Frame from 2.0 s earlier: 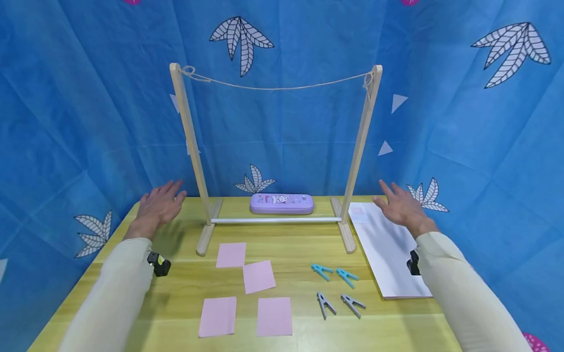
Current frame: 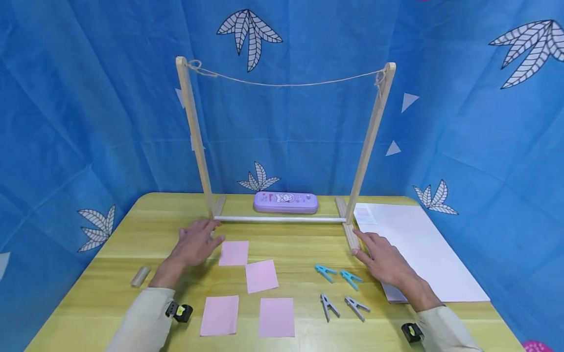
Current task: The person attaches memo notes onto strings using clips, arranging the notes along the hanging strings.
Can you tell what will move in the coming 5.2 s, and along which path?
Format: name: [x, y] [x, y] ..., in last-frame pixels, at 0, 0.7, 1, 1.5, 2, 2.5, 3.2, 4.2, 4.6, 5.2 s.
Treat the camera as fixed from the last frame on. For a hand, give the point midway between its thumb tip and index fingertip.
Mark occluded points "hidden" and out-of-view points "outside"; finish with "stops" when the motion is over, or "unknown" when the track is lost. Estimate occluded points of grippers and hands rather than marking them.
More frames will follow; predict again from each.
pink memo note: [234, 253] [234, 253] [234, 253] [236, 253] [236, 252] [235, 251] [236, 251] [237, 251] [237, 247] [239, 208]
turquoise clothespin: [324, 271] [324, 271] [324, 271] [324, 271] [324, 270] [324, 269] [325, 269] [330, 257] [329, 250] [333, 236]
left hand: [225, 229] [236, 247] [236, 247] [236, 250] [232, 247] [230, 250] [233, 256] [233, 252] [231, 241] [233, 205]
right hand: [355, 238] [337, 269] [333, 274] [332, 275] [331, 274] [331, 273] [333, 273] [339, 258] [336, 248] [338, 228]

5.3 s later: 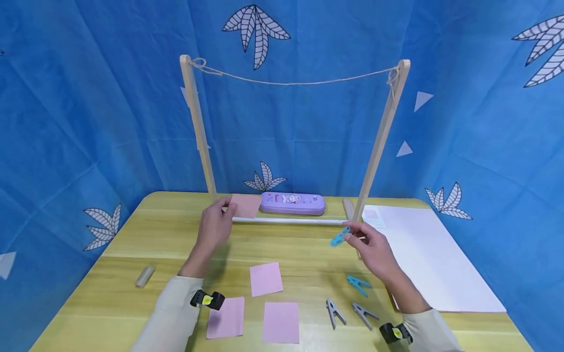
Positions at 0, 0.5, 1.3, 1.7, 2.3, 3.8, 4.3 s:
pink memo note: [245, 205] [252, 177] [251, 151] [250, 136] [245, 120] [236, 101] [234, 102]
turquoise clothespin: [340, 237] [329, 190] [305, 127] [293, 104] [269, 88] [237, 73] [236, 70]
left hand: [237, 201] [241, 172] [239, 146] [237, 133] [232, 120] [224, 100] [221, 100]
right hand: [345, 228] [331, 185] [308, 119] [298, 96] [276, 78] [242, 62] [240, 59]

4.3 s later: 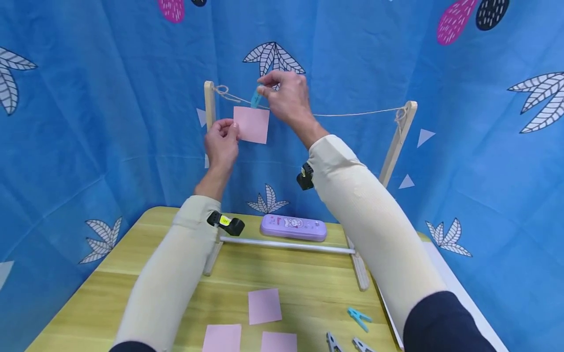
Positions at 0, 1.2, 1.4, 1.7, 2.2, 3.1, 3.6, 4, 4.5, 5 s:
turquoise clothespin: [256, 97] [251, 103] stops
left hand: [238, 122] [238, 122] [238, 123] [238, 125] [238, 123] [237, 128] [246, 156] [246, 172] [252, 192] [257, 214]
right hand: [261, 87] [252, 90] [251, 92] [252, 94] [252, 93] [260, 91] [270, 115] [289, 141] [302, 181] [316, 212]

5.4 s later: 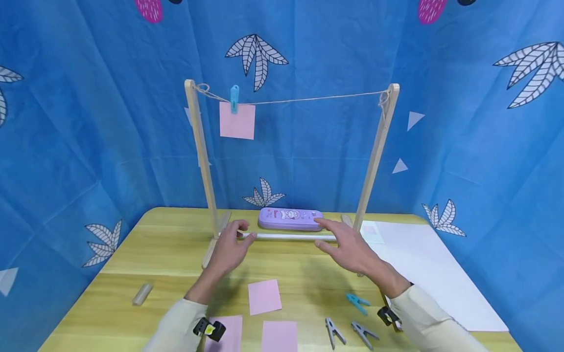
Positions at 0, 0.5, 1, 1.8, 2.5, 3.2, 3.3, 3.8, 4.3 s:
pink memo note: [264, 296] [264, 296] [264, 296] [264, 294] [265, 274] [266, 251] [267, 250] [272, 238] [281, 218]
turquoise clothespin: [356, 301] [356, 301] [356, 301] [357, 299] [357, 293] [348, 262] [348, 260] [346, 249] [343, 224]
left hand: [255, 229] [262, 260] [262, 288] [259, 291] [263, 268] [261, 251] [263, 249] [268, 236] [275, 218]
right hand: [317, 230] [332, 266] [353, 296] [362, 303] [362, 297] [352, 262] [352, 259] [350, 246] [348, 219]

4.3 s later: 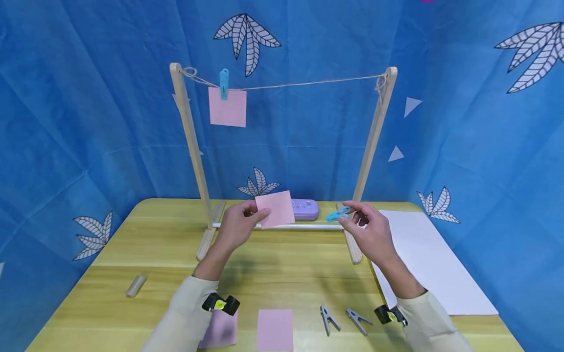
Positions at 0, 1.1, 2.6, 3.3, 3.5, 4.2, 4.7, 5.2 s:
pink memo note: [275, 209] [275, 148] [265, 112] [264, 110] [264, 111] [263, 110] [265, 113] [268, 118]
turquoise clothespin: [337, 215] [322, 148] [278, 81] [266, 78] [265, 80] [265, 88] [268, 89] [269, 93]
left hand: [269, 209] [265, 148] [253, 112] [252, 109] [252, 110] [251, 108] [254, 113] [256, 128]
right hand: [342, 209] [326, 144] [281, 71] [267, 68] [266, 70] [266, 78] [268, 78] [270, 81]

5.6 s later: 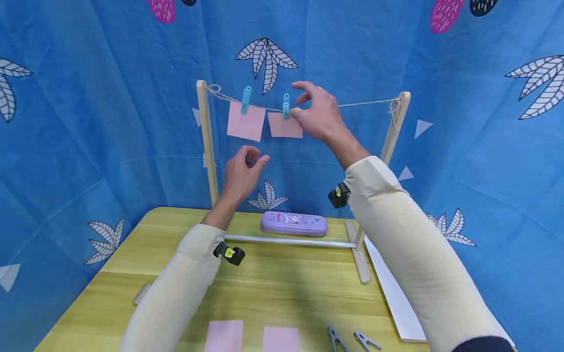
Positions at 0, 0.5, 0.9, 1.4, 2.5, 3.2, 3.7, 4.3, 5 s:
left hand: [266, 156] [265, 175] [260, 191] [252, 210] [241, 259] [237, 298] [225, 327] [220, 331] [222, 326]
right hand: [295, 99] [305, 137] [313, 170] [328, 206] [350, 296] [359, 332] [367, 348] stops

